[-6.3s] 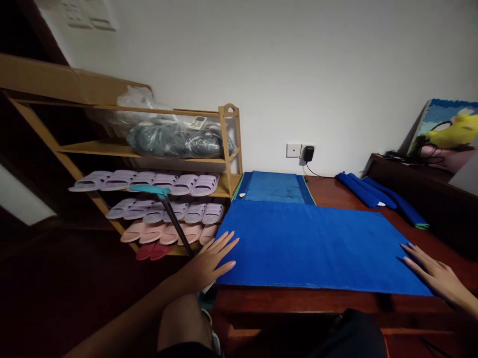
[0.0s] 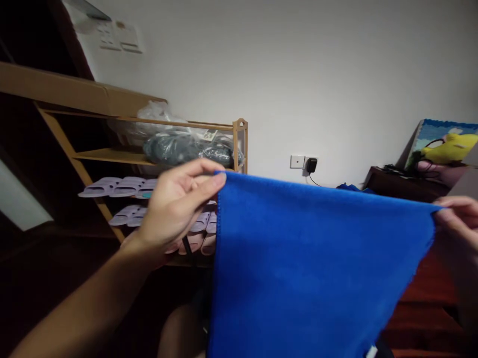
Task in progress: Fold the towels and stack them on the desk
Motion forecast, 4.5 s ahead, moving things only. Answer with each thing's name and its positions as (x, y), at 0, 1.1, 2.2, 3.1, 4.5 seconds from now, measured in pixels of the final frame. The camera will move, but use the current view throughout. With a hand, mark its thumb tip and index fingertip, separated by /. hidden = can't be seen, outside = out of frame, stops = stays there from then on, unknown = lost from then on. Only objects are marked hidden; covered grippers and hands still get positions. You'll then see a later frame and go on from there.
blue towel with white tag: (310, 264) (285, 261) (291, 279) (305, 286) (304, 204)
stack of green-edged blue towels: hidden (279, 197) (284, 219) (237, 236) (237, 236)
left hand: (232, 187)/(228, 185) (252, 209)/(253, 209) (248, 238)/(252, 235) (228, 253)/(225, 255) (244, 145)/(242, 147)
right hand: (423, 216)/(425, 210) (313, 216)/(314, 218) (333, 251)/(329, 242) (385, 268)/(386, 269) (381, 160)/(382, 161)

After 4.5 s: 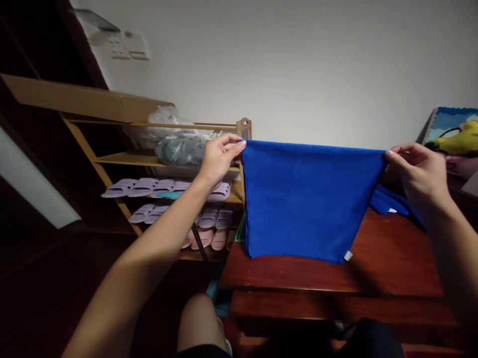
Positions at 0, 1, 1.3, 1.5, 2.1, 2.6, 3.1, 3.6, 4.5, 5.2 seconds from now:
blue towel with white tag: (306, 199) (290, 222) (289, 227) (287, 230) (287, 229) (288, 222) (287, 203) (285, 197) stops
blue towel with white tag: (382, 203) (382, 203) (382, 203) (382, 203) (382, 203) (382, 203) (382, 203) (382, 203) (361, 216) (338, 244)
stack of green-edged blue towels: (241, 231) (241, 231) (241, 231) (241, 231) (241, 231) (253, 214) (253, 199) (253, 193) stops
left hand: (247, 143)/(244, 145) (259, 175)/(258, 176) (264, 185)/(263, 185) (265, 192)/(261, 186) (281, 197)/(278, 191) (277, 247)/(283, 229) (277, 220)/(280, 209) (275, 212)/(278, 203) (275, 209)/(278, 201) (336, 292)/(340, 256)
right hand: (385, 153)/(386, 154) (319, 182)/(323, 181) (312, 196)/(312, 192) (309, 200)/(310, 192) (292, 199)/(297, 194) (301, 245)/(302, 226) (296, 218)/(298, 207) (311, 203)/(311, 196) (346, 244)/(351, 240) (309, 321)/(307, 292)

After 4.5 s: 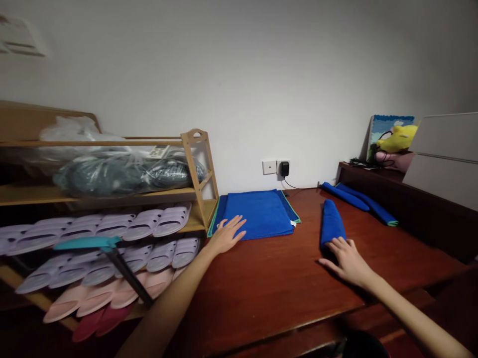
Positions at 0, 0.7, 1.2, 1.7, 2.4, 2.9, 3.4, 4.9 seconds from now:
blue towel with white tag: (332, 227) (311, 268) (284, 288) (261, 315) (281, 275) (300, 261) (289, 256) (301, 266)
left hand: (245, 232)/(247, 221) (320, 331)/(319, 277) outside/(280, 314) outside/(236, 336) (228, 291)/(236, 278) (309, 316)/(309, 295) (296, 306)/(299, 292) (260, 307)/(257, 295)
right hand: (323, 260)/(327, 252) outside/(285, 350) (334, 308)/(326, 286) (295, 312)/(281, 279) (329, 271)/(320, 258) (292, 221)/(287, 221) (282, 213)/(278, 213) (340, 248)/(349, 254)

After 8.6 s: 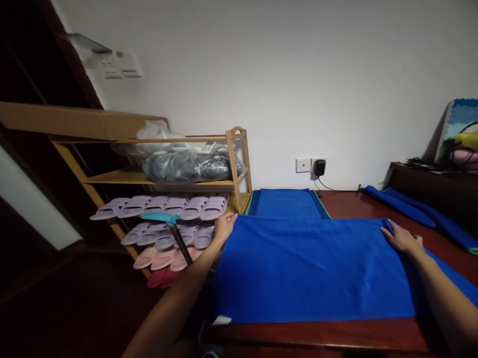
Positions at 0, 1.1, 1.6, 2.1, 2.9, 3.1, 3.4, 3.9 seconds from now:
blue towel with white tag: (317, 266) (331, 277) (342, 281) (342, 281) (331, 276) (334, 279) (337, 282) (326, 281)
left hand: (237, 214)/(237, 216) (244, 303)/(254, 271) (252, 306)/(267, 277) outside/(365, 321) (324, 220)/(322, 220) (326, 225)/(323, 221) (328, 219)/(325, 217) (312, 178)/(307, 182)
right hand: (382, 226)/(387, 219) (429, 272)/(422, 253) (434, 260)/(428, 249) (389, 237)/(394, 230) outside/(357, 316) (352, 353)/(359, 319) outside/(355, 334) outside/(466, 316)

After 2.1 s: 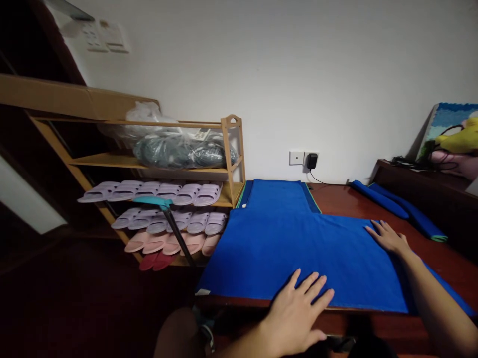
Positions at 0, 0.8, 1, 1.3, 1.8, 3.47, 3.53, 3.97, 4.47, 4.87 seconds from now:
blue towel with white tag: (317, 257) (313, 259) (314, 261) (316, 263) (305, 257) (300, 201) (300, 201) (299, 210) (294, 195) (293, 202)
left hand: (332, 339)/(336, 293) (311, 211)/(309, 211) (312, 216)/(310, 212) (315, 210)/(312, 209) (301, 172)/(297, 175) (239, 140)/(237, 141) (238, 138)/(236, 141) (237, 142)/(233, 151) (234, 125)/(234, 139) (241, 135)/(239, 138)
right hand: (367, 228)/(372, 223) (327, 326)/(331, 289) (324, 320)/(332, 292) (333, 327)/(327, 304) (414, 309)/(411, 283) (390, 147)/(386, 149) (390, 146)/(385, 149) (386, 147)/(385, 165) unknown

